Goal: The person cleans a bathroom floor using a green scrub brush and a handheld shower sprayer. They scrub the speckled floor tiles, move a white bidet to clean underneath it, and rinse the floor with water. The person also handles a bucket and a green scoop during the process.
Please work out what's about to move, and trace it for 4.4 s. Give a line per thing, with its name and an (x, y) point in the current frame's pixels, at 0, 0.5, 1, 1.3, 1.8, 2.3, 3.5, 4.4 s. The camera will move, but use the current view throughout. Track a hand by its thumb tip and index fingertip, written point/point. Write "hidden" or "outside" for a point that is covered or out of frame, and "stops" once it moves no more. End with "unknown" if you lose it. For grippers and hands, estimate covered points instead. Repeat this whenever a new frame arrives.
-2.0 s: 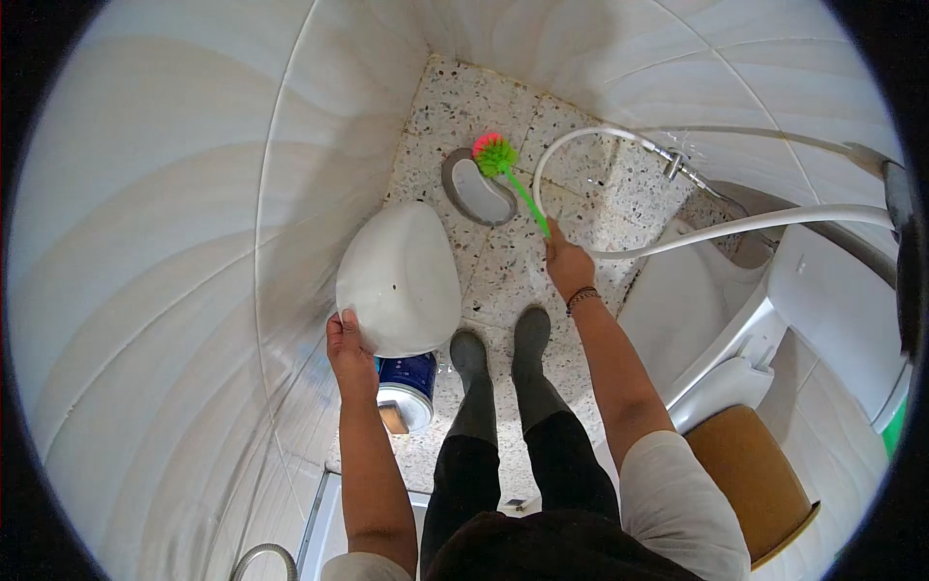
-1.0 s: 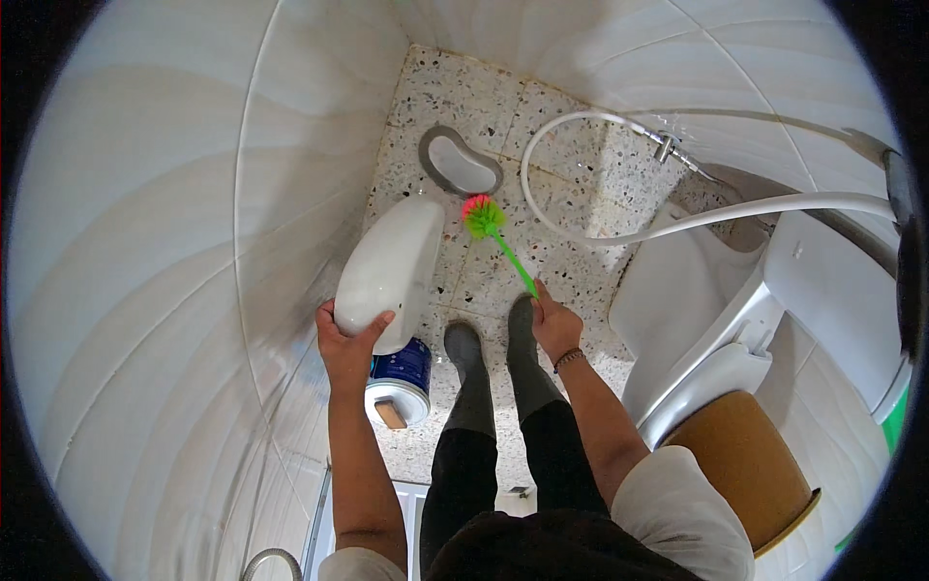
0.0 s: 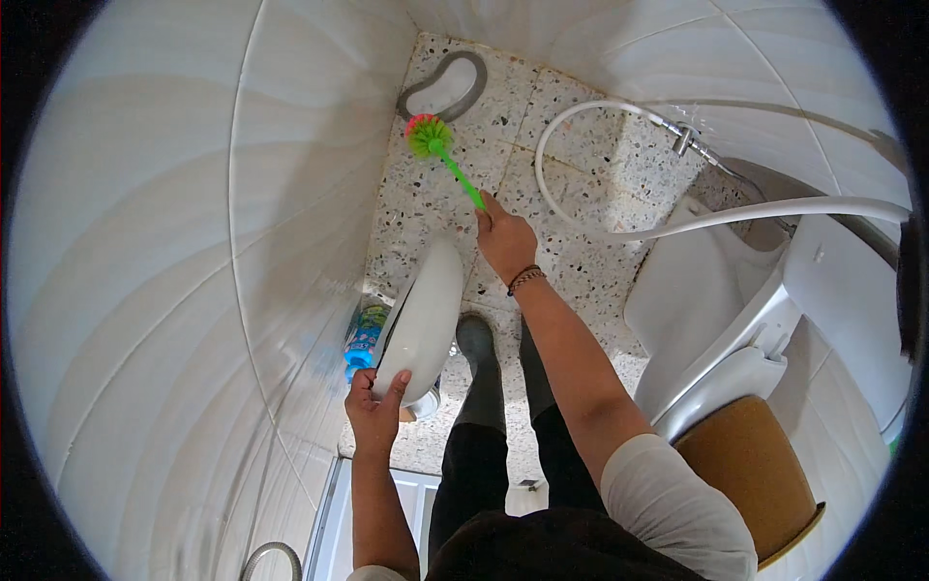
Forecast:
green toilet brush with pink tip: (443, 157) (439, 154) (505, 201) (508, 221) (558, 125) (578, 287) (711, 210) (667, 213)
white plastic basin: (421, 317) (403, 322) (413, 217) (441, 144) (442, 82) stops
grey-rimmed kidney-shaped lid: (444, 87) (461, 82) (493, 71) (493, 71) hidden hidden hidden hidden
white sprayer hose: (682, 227) (682, 227) (682, 227) (682, 227) (682, 227) (682, 227) (604, 249) (579, 233)
left hand: (405, 375)/(388, 377) (366, 372)/(362, 391) (390, 203)/(357, 238) (461, 90)/(423, 115) (490, 8)/(453, 15) (470, 51)/outside (536, 273)/(543, 260) (546, 253)/(548, 238)
right hand: (481, 214)/(485, 191) (480, 218)/(483, 194) (543, 259)/(548, 233) (547, 288)/(553, 263) (566, 194)/(575, 179) (598, 359)/(605, 345) (657, 234)/(670, 230) (629, 271)/(640, 262)

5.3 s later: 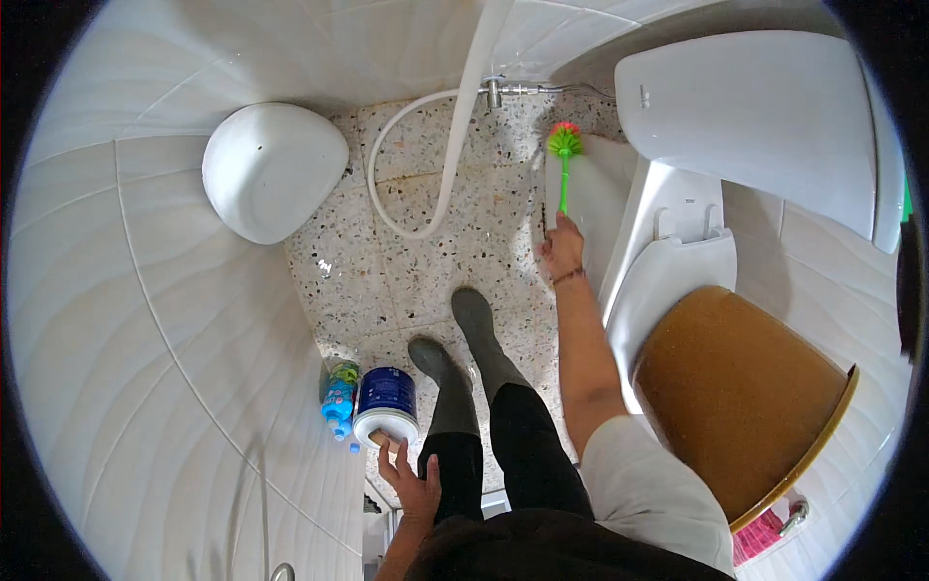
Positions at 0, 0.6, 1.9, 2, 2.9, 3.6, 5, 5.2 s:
green toilet brush with pink tip: (565, 158) (547, 291) (322, 291) (342, 335) (351, 351) (406, 408) (359, 347) (393, 375)
large blue detergent bottle: (340, 398) (340, 398) (340, 398) (340, 398) (342, 394) (368, 418) (367, 452) (360, 444)
left hand: (428, 459)/(402, 444) (456, 445)/(441, 430) (431, 436)/(409, 428) (407, 443)/(385, 438) (353, 423)/(335, 422) (381, 445)/(364, 444) (388, 485)/(372, 485) (377, 478)/(360, 479)
right hand: (560, 218)/(552, 221) (525, 300)/(519, 306) (383, 310)/(374, 292) (394, 327)/(380, 313) (405, 352)/(397, 337) (452, 412)/(447, 399) (417, 369)/(408, 355) (443, 369)/(432, 357)

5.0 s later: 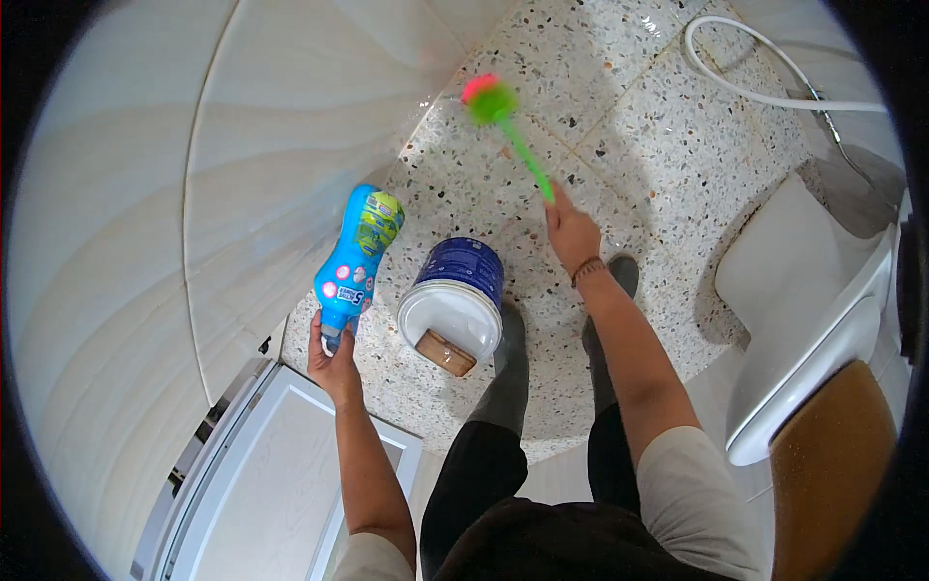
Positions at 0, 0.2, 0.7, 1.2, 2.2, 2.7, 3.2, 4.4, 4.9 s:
green toilet brush with pink tip: (505, 125) (498, 196) (556, 193) (569, 87) (565, 82) (570, 89) (542, 73) (651, 108) (616, 124)
large blue detergent bottle: (357, 259) (370, 236) (407, 150) (415, 149) (450, 95) (427, 117) (415, 135) (426, 125) (426, 125)
light blue bottle with red label: hidden hidden hidden hidden hidden (467, 164) (467, 164) (430, 201) (391, 161)
left hand: (347, 328)/(322, 309) (350, 303)/(324, 282) (381, 188)/(355, 165) (387, 193)/(364, 164) (423, 144)/(417, 110) (398, 158)/(389, 122) (392, 174)/(372, 136) (449, 228)/(419, 190) (413, 211)/(362, 202)
right hand: (543, 215)/(546, 190) (568, 245)/(567, 221) (607, 262)/(610, 237) (625, 159)/(626, 138) (605, 161)/(607, 147) (613, 172)/(615, 154) (628, 120)/(628, 103) (670, 191)/(674, 177) (652, 212)/(656, 198)

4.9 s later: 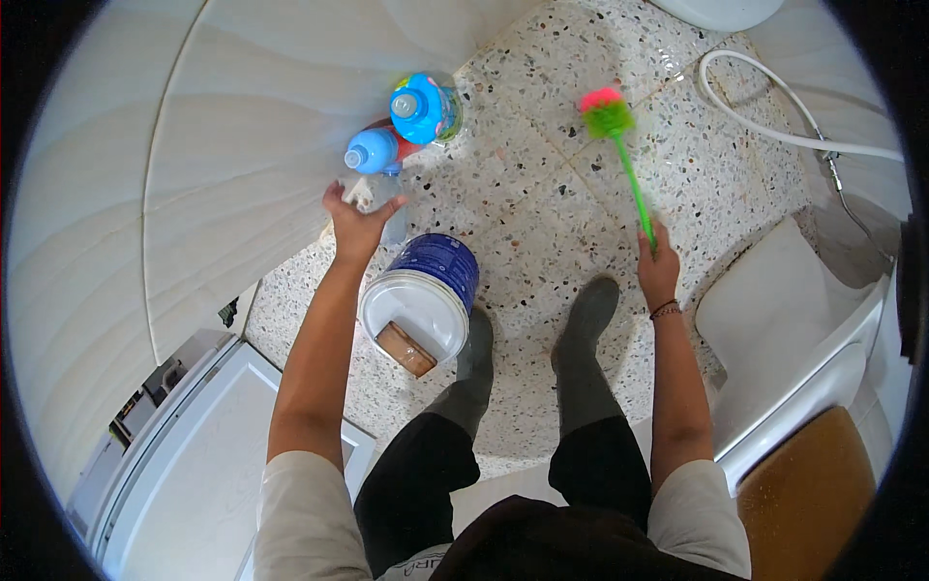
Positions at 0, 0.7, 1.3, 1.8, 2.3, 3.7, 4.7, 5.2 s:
green toilet brush with pink tip: (618, 141) (420, 186) (436, 266) (412, 253) (464, 282) (752, 233) (572, 224) (667, 298)
clear plastic bottle with blue cap: (389, 212) (326, 243) (361, 197) (379, 176) stops
blue paint bucket with white lid: (421, 301) (421, 301) (421, 301) (421, 301) (382, 337) (433, 245) (423, 242) (425, 237)
left hand: (397, 197)/(347, 181) (343, 259)/(315, 234) (381, 208)/(347, 193) (353, 324)/(341, 301) (351, 351)/(344, 330) (370, 255)/(352, 236) (367, 242)/(347, 224) (371, 233)/(358, 206)
right hand: (643, 234)/(648, 221) (484, 252)/(478, 228) (522, 285)/(513, 262) (484, 289)/(478, 268) (544, 300)/(538, 277) (707, 239)/(709, 243) (560, 310)/(571, 304) (606, 310)/(616, 307)

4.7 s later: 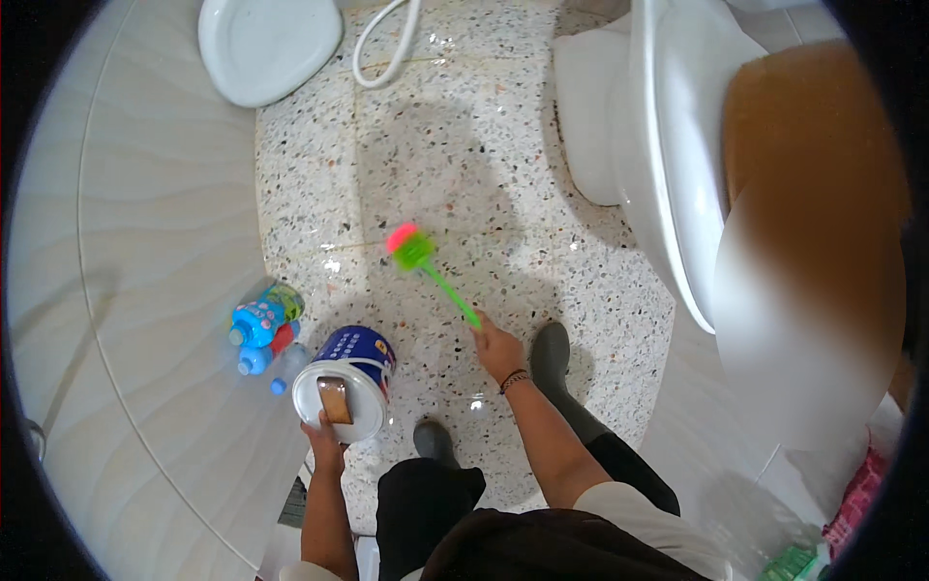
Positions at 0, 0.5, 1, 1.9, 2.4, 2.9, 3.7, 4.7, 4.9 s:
green toilet brush with pink tip: (427, 267) (551, 222) (432, 161) (558, 211) (657, 282) (654, 274) (648, 261) (611, 249) (651, 280)
left hand: (322, 412)/(310, 410) (317, 406)/(304, 396) (319, 401)/(307, 396) (421, 344)/(400, 328) (688, 295)/(702, 285) (685, 295)/(698, 262) (674, 293)/(682, 255) (677, 282)/(694, 257) (694, 292)/(730, 277)
right hand: (486, 327)/(494, 312) (517, 288)/(528, 274) (485, 210)/(488, 196) (583, 277)/(587, 266) (640, 305)/(646, 298) (645, 200)/(651, 188) (608, 295)/(622, 291) (603, 283)/(612, 273) (609, 318)/(620, 310)

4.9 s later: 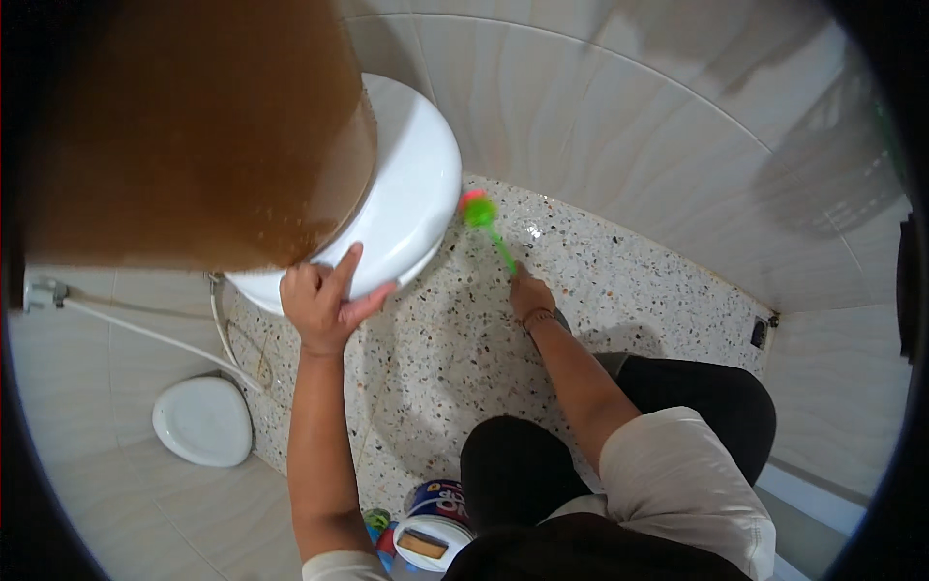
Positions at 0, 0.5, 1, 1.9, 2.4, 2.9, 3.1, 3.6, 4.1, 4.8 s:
green toilet brush with pink tip: (489, 229) (468, 241) (616, 262) (513, 291) (538, 370) (565, 354) (546, 281) (420, 386) (427, 444) (440, 446)
left hand: (382, 277)/(352, 249) (372, 267)/(350, 246) (354, 266)/(337, 248) (358, 264)/(340, 246) (354, 263)/(337, 246) (358, 261)/(341, 244) (356, 261)/(340, 243) (366, 258)/(339, 240) (461, 509)/(439, 494) (447, 524)/(407, 496)
right hand: (509, 289)/(511, 271) (513, 276)/(510, 261) (600, 313)/(608, 299) (571, 327)/(566, 310) (589, 410)/(590, 393) (591, 408)/(597, 389) (579, 348)/(578, 327) (487, 367)/(472, 357) (477, 412)/(466, 408) (496, 415)/(482, 413)

